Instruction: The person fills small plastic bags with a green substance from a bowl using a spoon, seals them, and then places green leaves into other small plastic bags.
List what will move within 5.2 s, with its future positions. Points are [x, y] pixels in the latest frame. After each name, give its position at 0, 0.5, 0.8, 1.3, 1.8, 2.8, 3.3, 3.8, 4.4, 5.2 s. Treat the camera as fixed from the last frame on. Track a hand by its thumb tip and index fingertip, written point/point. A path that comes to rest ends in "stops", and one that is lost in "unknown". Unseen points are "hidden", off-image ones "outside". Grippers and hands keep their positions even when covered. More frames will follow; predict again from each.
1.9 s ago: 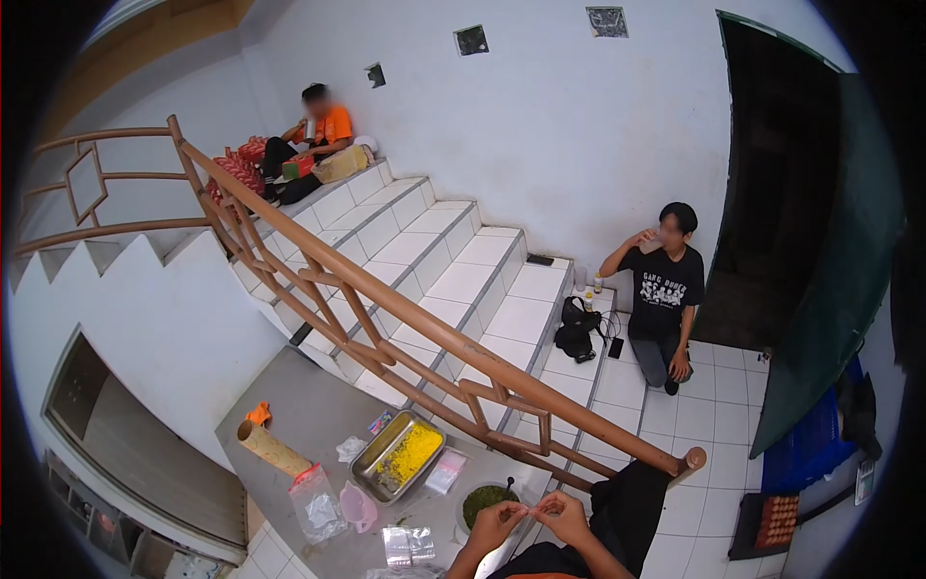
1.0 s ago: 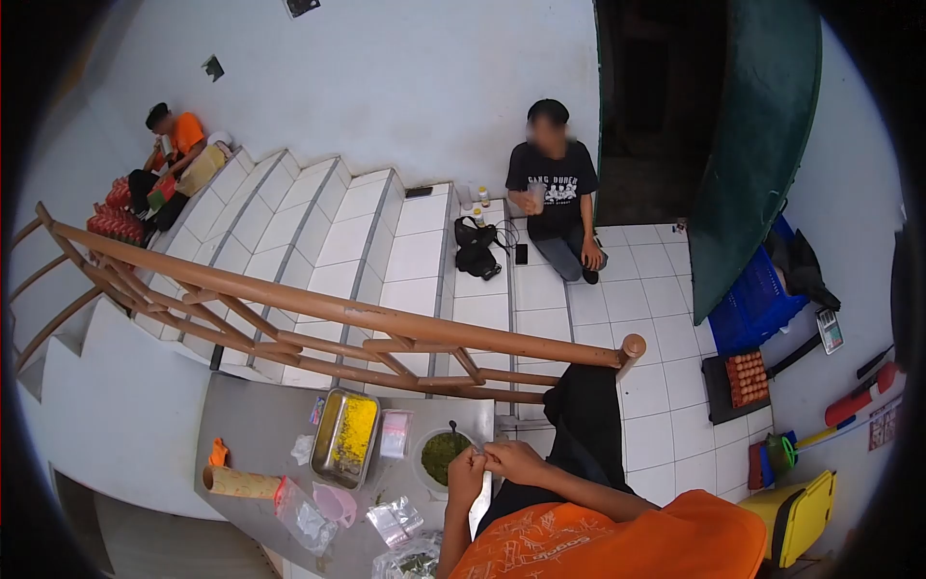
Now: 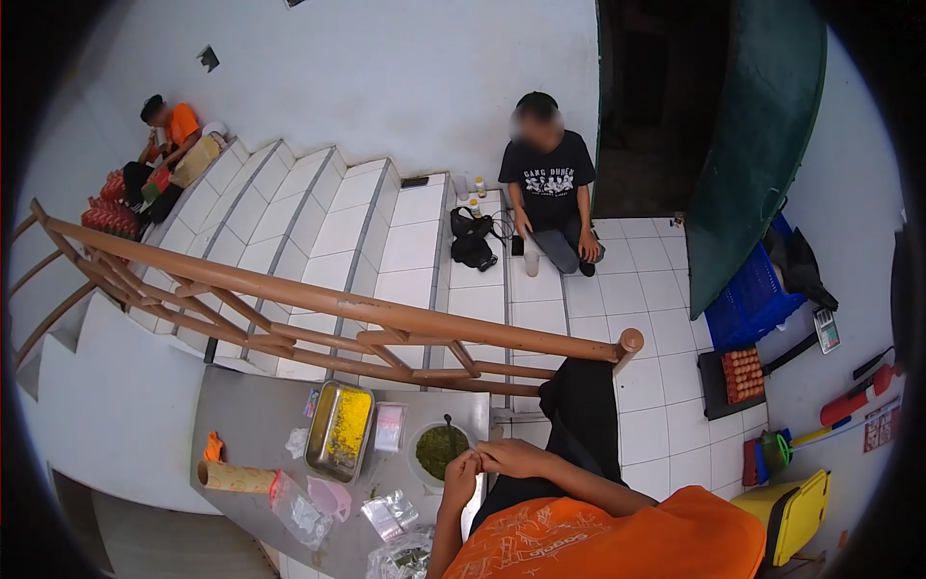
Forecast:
small clear plastic bag: [479, 459] [484, 461] [484, 467] [495, 476] [448, 467] [481, 490] [481, 495] [425, 478] [435, 461] [428, 466]
black spoon: [449, 428] [449, 428] [449, 428] [449, 428] [449, 428] [435, 453] [447, 469] [466, 441] stops
left hand: [475, 453]/[481, 463] [473, 458]/[477, 469] [478, 464]/[479, 481] [480, 467]/[477, 473] [446, 467]/[444, 468] [476, 488]/[476, 486] [478, 489]/[478, 488] [421, 480]/[419, 476] [433, 467]/[432, 465] [428, 470]/[429, 465]
right hand: [480, 461]/[489, 456] [490, 453]/[496, 449] [497, 466]/[490, 464] [503, 463]/[501, 463] [463, 429]/[447, 412] [442, 455]/[441, 451] [454, 468]/[453, 469] [474, 425]/[469, 434] [473, 435]/[467, 434] [477, 435]/[472, 434]

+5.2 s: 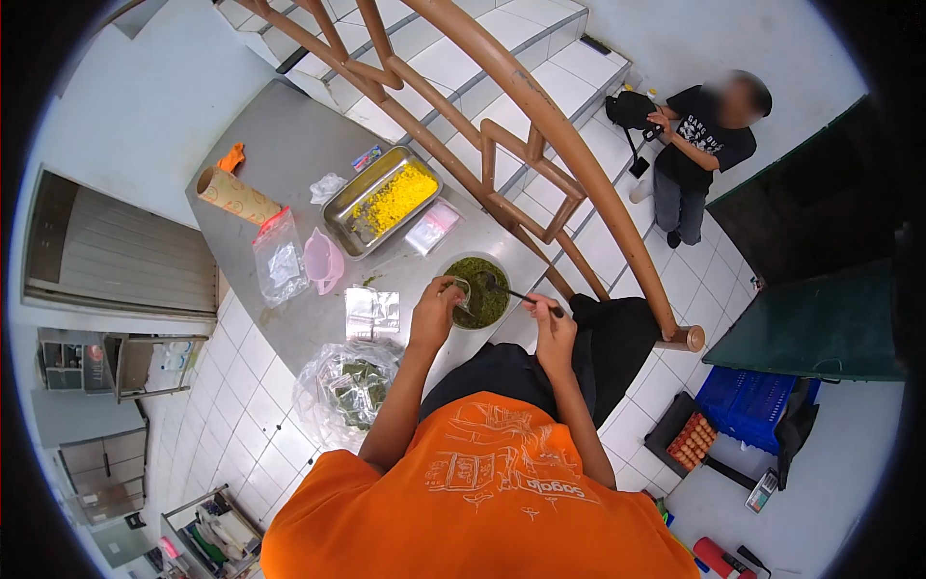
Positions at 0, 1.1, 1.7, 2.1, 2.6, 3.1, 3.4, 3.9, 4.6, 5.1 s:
small clear plastic bag: [459, 295] [475, 295] [471, 291] [472, 293] [472, 299] [481, 302] [482, 304] [483, 307] [478, 310] [463, 320]
left hand: [455, 300]/[459, 295] [473, 306]/[466, 292] [472, 291]/[468, 287] [462, 280]/[456, 280] [475, 305]/[474, 298] [476, 300]/[473, 295] [476, 303]/[475, 297] [477, 305]/[472, 300] [471, 309]/[468, 301] [456, 319]/[452, 313]
right hand: [538, 304]/[531, 298] [490, 295]/[493, 291] [483, 296]/[485, 291] [490, 293]/[489, 289] [486, 309]/[492, 305] [495, 304]/[503, 301] [491, 308]/[502, 304] [494, 309]/[514, 307] [489, 311]/[509, 311] [471, 318]/[486, 316]

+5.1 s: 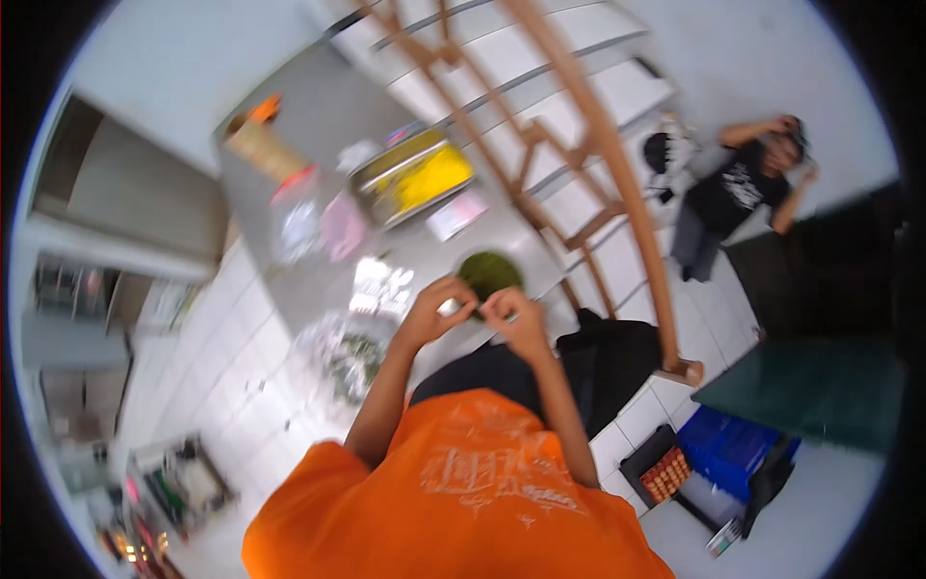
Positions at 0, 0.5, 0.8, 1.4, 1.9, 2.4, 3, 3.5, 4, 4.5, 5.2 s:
small clear plastic bag: [479, 311] [417, 327] [346, 354] hidden hidden hidden hidden hidden hidden hidden hidden
small clear plastic bag: hidden hidden hidden hidden [365, 279] [377, 236] [371, 279] [369, 281] [369, 281] [375, 257] [558, 318]
left hand: [471, 308]/[469, 301] [397, 333]/[393, 327] [342, 360]/[333, 350] [387, 266]/[379, 256] [354, 256]/[344, 249] [352, 231]/[346, 224] [368, 276]/[365, 269] [367, 273]/[358, 276] [350, 273]/[345, 275] [352, 240]/[363, 255] [542, 283]/[542, 295]
right hand: [487, 310]/[502, 311] [440, 323]/[452, 315] [472, 312]/[475, 304] [598, 357]/[594, 345] [587, 344]/[582, 333] [549, 333]/[542, 323] [568, 345]/[562, 335] [568, 350]/[563, 341] [572, 349]/[568, 338] [557, 349]/[552, 336] [579, 336]/[575, 329]

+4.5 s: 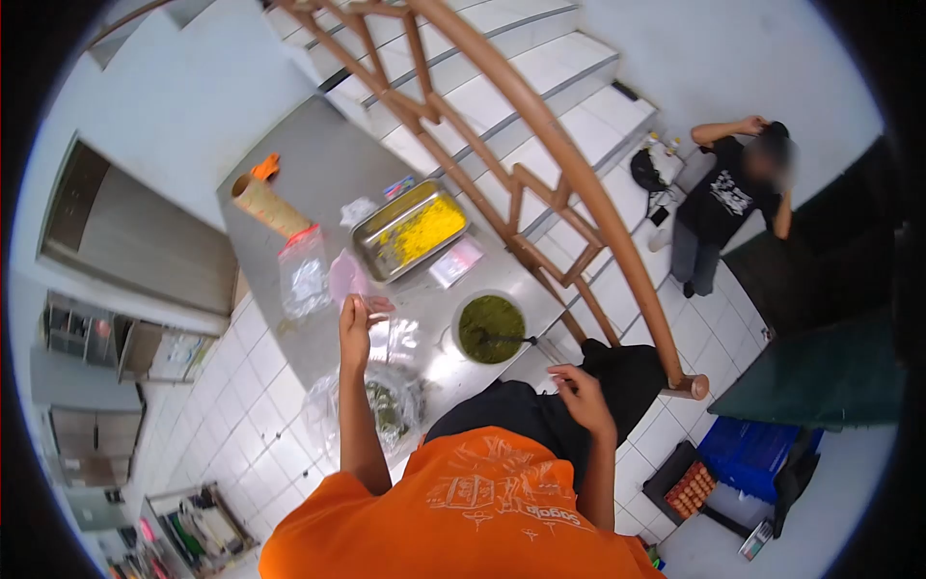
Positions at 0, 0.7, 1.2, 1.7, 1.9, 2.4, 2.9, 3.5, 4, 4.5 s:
small clear plastic bag: [379, 311] [555, 354] [560, 354] [553, 374] [556, 371] [561, 362] [552, 372] [547, 376] [529, 394] [530, 400]
left hand: [357, 296]/[368, 310] [536, 323]/[538, 334] [524, 352]/[524, 343] [550, 375]/[546, 370] [548, 371]/[546, 369] [550, 376]/[546, 379] [552, 373]/[548, 378] [544, 376]/[538, 382] [523, 386]/[519, 401] [528, 392]/[517, 408]
right hand: [558, 383]/[552, 371] [577, 369]/[573, 362] [568, 371]/[573, 360] [550, 379]/[560, 375] [555, 378]/[563, 375] [557, 382]/[564, 378] [547, 383]/[559, 380] [538, 381]/[551, 386] [540, 391]/[547, 395] [540, 403]/[534, 396]

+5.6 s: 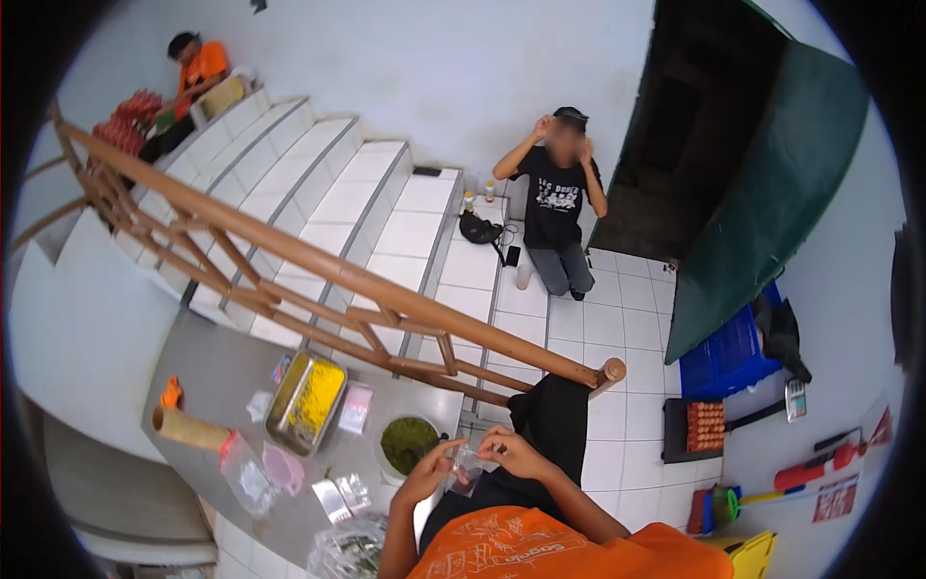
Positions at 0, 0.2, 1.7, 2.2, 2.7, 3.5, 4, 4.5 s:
black spoon: [430, 443] [430, 443] [430, 443] [420, 449] [409, 458] [436, 441] [452, 422] [427, 452]
small clear plastic bag: [466, 469] [469, 481] [451, 484] [368, 480] [404, 491] [387, 482] [398, 449] [406, 448]
left hand: [454, 464]/[464, 444] [460, 464]/[464, 461] [444, 474]/[444, 476] [361, 469]/[365, 470] [406, 487]/[407, 485] [392, 484]/[388, 482] [397, 458]/[398, 454] [403, 456]/[406, 451]
right hand: [480, 457]/[481, 453] [476, 460]/[473, 464] [449, 462]/[452, 464] [423, 447]/[424, 439] [413, 465]/[408, 460] [437, 425]/[435, 439] [462, 415]/[451, 419] [447, 461]/[430, 456]

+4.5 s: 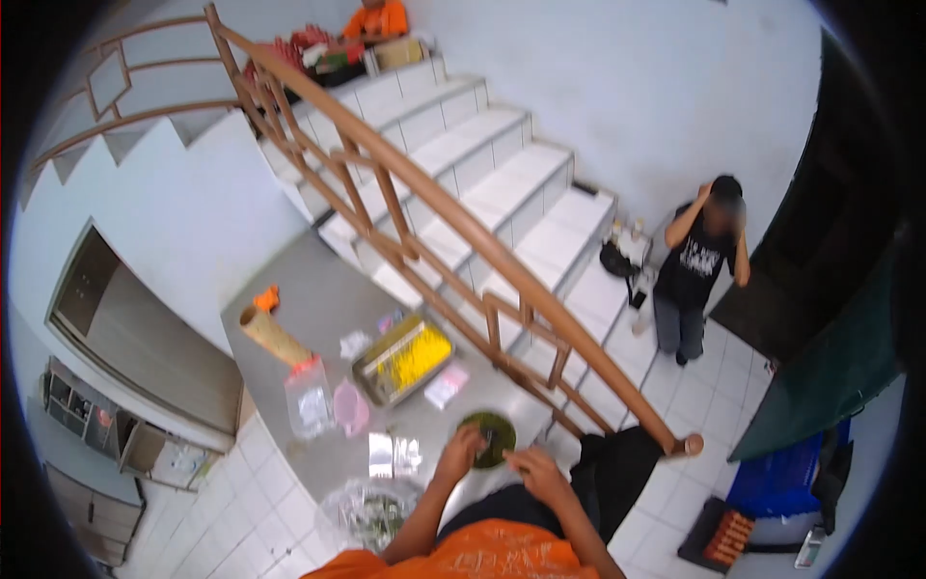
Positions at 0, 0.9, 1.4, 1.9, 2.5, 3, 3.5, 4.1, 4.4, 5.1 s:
black spoon: [502, 450] [529, 436] hidden hidden hidden hidden [510, 417] hidden hidden hidden
small clear plastic bag: [482, 439] [476, 440] [481, 437] [473, 436] [473, 440] [463, 438] [464, 438] [483, 431] [482, 435] [498, 434]
left hand: [475, 445]/[481, 441] [473, 443]/[474, 439] [468, 442]/[468, 442] [463, 441]/[464, 438] [477, 451]/[476, 441] [463, 442]/[465, 436] [463, 439]/[462, 434] [483, 433]/[479, 431] [474, 438]/[473, 436] [496, 437]/[488, 436]
right hand: [518, 466]/[507, 455] [539, 442]/[535, 436] [515, 445]/[502, 434] [485, 447]/[480, 440] [484, 442]/[485, 437] [469, 436]/[469, 425] [465, 440]/[469, 434] [486, 436]/[491, 430] [498, 434]/[499, 429] [504, 435]/[508, 428]

